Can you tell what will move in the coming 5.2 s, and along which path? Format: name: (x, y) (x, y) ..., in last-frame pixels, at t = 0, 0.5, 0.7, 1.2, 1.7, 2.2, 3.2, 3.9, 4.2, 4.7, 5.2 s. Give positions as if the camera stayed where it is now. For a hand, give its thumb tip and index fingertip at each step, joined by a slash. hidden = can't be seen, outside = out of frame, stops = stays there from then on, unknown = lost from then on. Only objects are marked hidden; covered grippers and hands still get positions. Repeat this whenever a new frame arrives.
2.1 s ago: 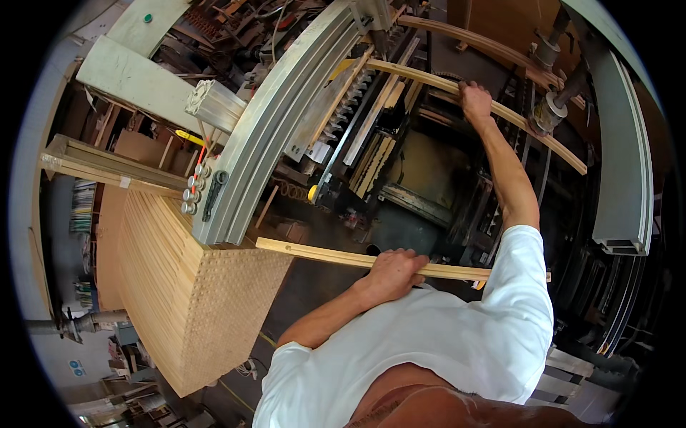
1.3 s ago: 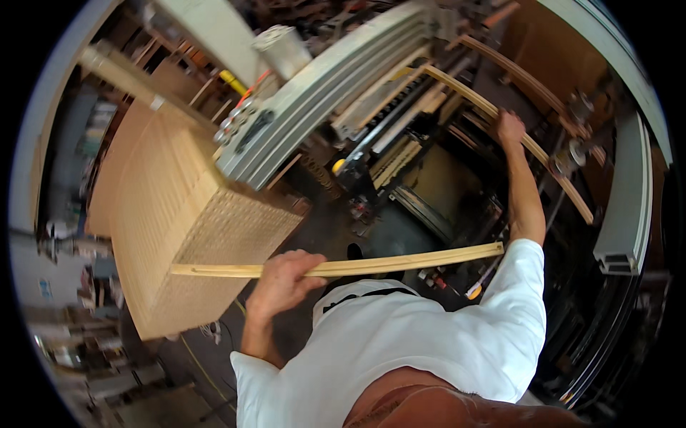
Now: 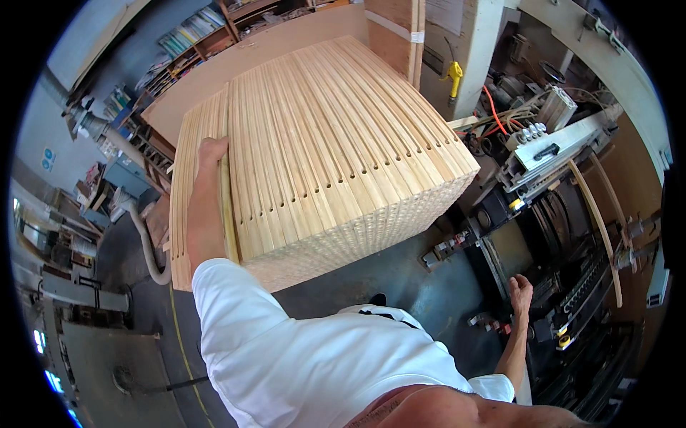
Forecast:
grooved wooden slat: (603, 230) (603, 230) (603, 230) (603, 230) (603, 230) (597, 225) (534, 273) (532, 285) (528, 289) (513, 292) (466, 311)
grooved wooden slat: hidden hidden hidden hidden hidden outside (592, 246) (597, 230) (598, 231) (605, 230) (605, 231)
left hand: (229, 138)/(217, 148) (235, 86)/(229, 87) (395, 29)/(390, 14) (532, 347)/(538, 344) (550, 305)/(554, 298) (590, 230)/(596, 217) (540, 307)/(544, 300) (537, 317)/(539, 310) (534, 319)/(538, 312) (521, 317)/(528, 306) (484, 354)/(485, 344)
right hand: (513, 278)/(516, 275) (540, 325)/(546, 320) (561, 362)/(576, 348) unknown

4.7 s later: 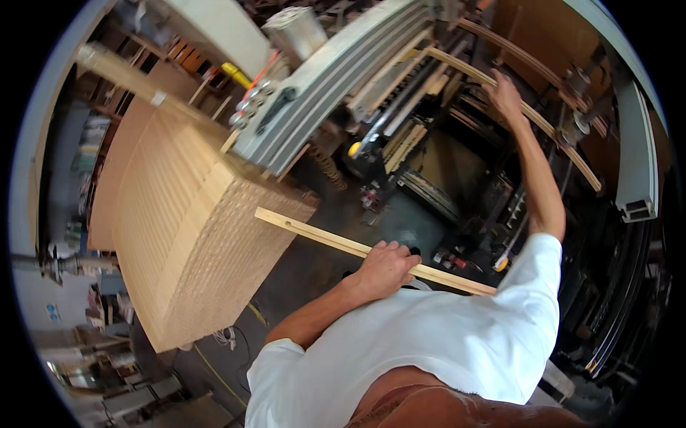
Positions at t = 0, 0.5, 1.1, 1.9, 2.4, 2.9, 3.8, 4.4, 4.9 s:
grooved wooden slat: (381, 257) (293, 311) (171, 355) (136, 260) (138, 252) hidden hidden hidden hidden
grooved wooden slat: (524, 107) (523, 109) (523, 109) (523, 109) (523, 109) (523, 109) (523, 109) (523, 109) (511, 132)
grooved wooden slat: hidden hidden hidden hidden hidden hidden outside outside (557, 296)
left hand: (410, 279)/(416, 263) (321, 350)/(319, 340) (174, 356)/(167, 342) (135, 247)/(137, 250) (136, 235)/(138, 237) (114, 139)/(116, 105) (416, 278)/(419, 271) (501, 141)/(502, 122) (514, 149)/(515, 138)
right hand: (486, 85)/(494, 69) (285, 245)/(257, 232) (311, 336)/(299, 321) (322, 310)/(331, 294) (312, 328)/(321, 313) (309, 406)/(312, 400) outside outside (551, 316)/(571, 271)

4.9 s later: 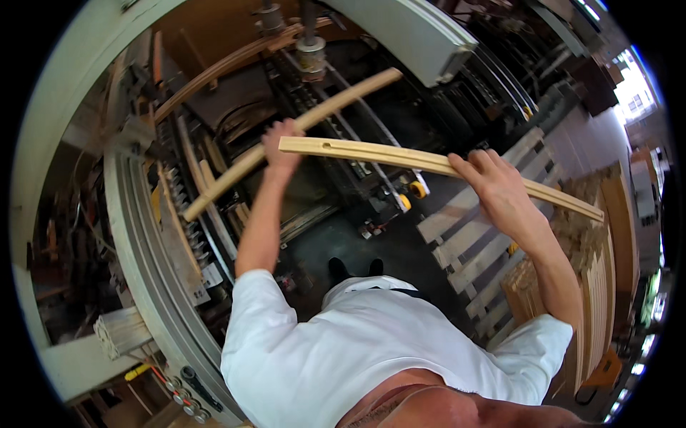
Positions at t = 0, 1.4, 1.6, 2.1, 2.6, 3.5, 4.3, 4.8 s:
grooved wooden slat: (287, 133) (362, 292) (359, 316) (335, 426) outside outside hidden hidden
grooved wooden slat: (466, 170) (273, 100) stops
left hand: (304, 133)/(294, 125) (374, 288)/(357, 283) (367, 317)/(351, 315) outside outside outside (413, 301)/(409, 285) (395, 238)/(387, 225)
right hand: (484, 192)/(457, 157) (257, 109)/(252, 108) (256, 108)/(251, 107) (252, 105)/(250, 103) (233, 221)/(225, 211) (368, 293)/(363, 284) (615, 279)/(620, 271) (610, 300)/(613, 296)

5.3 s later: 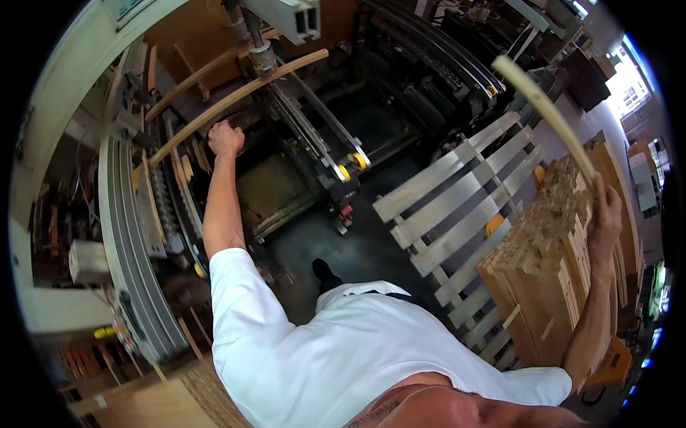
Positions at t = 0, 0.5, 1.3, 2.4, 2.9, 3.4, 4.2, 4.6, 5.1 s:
grooved wooden slat: (227, 102) (239, 135) (292, 254) (275, 361) outside outside hidden hidden hidden
grooved wooden slat: (595, 184) (350, 110) (236, 98) (229, 99) stops
left hand: (238, 129)/(225, 121) (259, 133)/(253, 126) (314, 247)/(302, 234) (302, 384)/(280, 382) outside outside outside (189, 363)/(169, 346) (257, 203)/(248, 190)
right hand: (601, 205)/(598, 176) (380, 128)/(341, 104) (226, 110)/(222, 106) (217, 108)/(217, 109) (181, 156)/(179, 143) (249, 278)/(244, 271) (351, 228)/(336, 209) (593, 188)/(592, 171) (613, 255)/(617, 242)

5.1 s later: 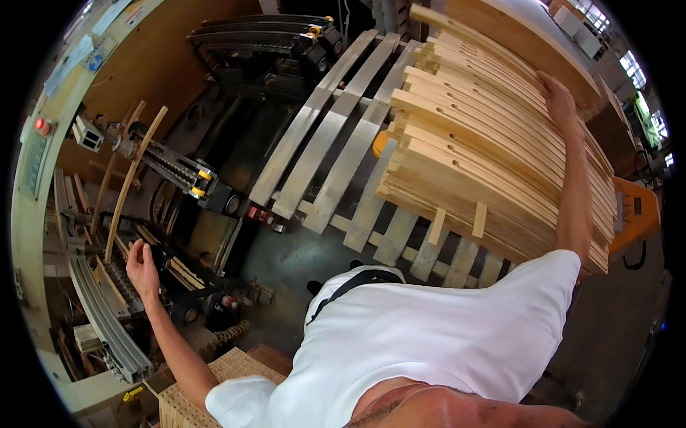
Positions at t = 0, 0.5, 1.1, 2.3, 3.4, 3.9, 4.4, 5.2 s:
grooved wooden slat: (128, 182) (128, 182) (140, 200) (175, 275) outside outside outside hidden
grooved wooden slat: (544, 83) (383, 42) (212, 137) (142, 181) (129, 188) (129, 181) stops
left hand: (145, 246)/(141, 241) (136, 221)/(132, 220) (147, 199)/(139, 195) (190, 269)/(180, 266) outside outside outside (101, 300)/(90, 287)
right hand: (544, 89)/(538, 72) (356, 47)/(309, 41) (170, 153)/(153, 158) (130, 192)/(128, 192) (114, 224)/(111, 217) (182, 304)/(180, 302) (216, 294)/(217, 290) (362, 242)/(353, 225)

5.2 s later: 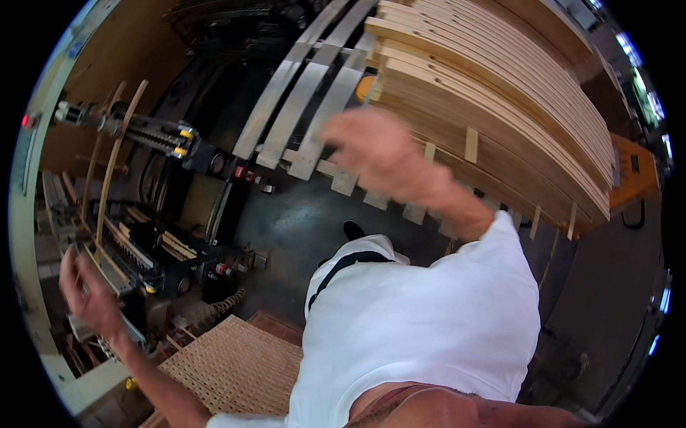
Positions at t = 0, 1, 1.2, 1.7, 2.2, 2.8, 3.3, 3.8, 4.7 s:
grooved wooden slat: (113, 158) (113, 158) (113, 158) (116, 170) (162, 204) (169, 234) (164, 232) (145, 255) outside
grooved wooden slat: hidden (425, 18) (304, 51) (138, 127) (117, 159) (111, 162) (110, 167) (112, 163) (89, 227)
left hand: (81, 266)/(69, 255) (166, 201)/(160, 200) (135, 195)/(127, 196) (123, 174)/(114, 176) (175, 197)/(169, 197) (185, 214)/(180, 219) (182, 207)/(176, 210) (164, 234)/(158, 236) outside
right hand: (345, 162)/(334, 139) (427, 31)/(395, 5) (305, 55)/(267, 40) (155, 140)/(144, 130) (123, 164)/(115, 170) (114, 172)/(111, 170) (113, 179)/(111, 177) (112, 176)/(111, 176) (142, 287)/(139, 287)

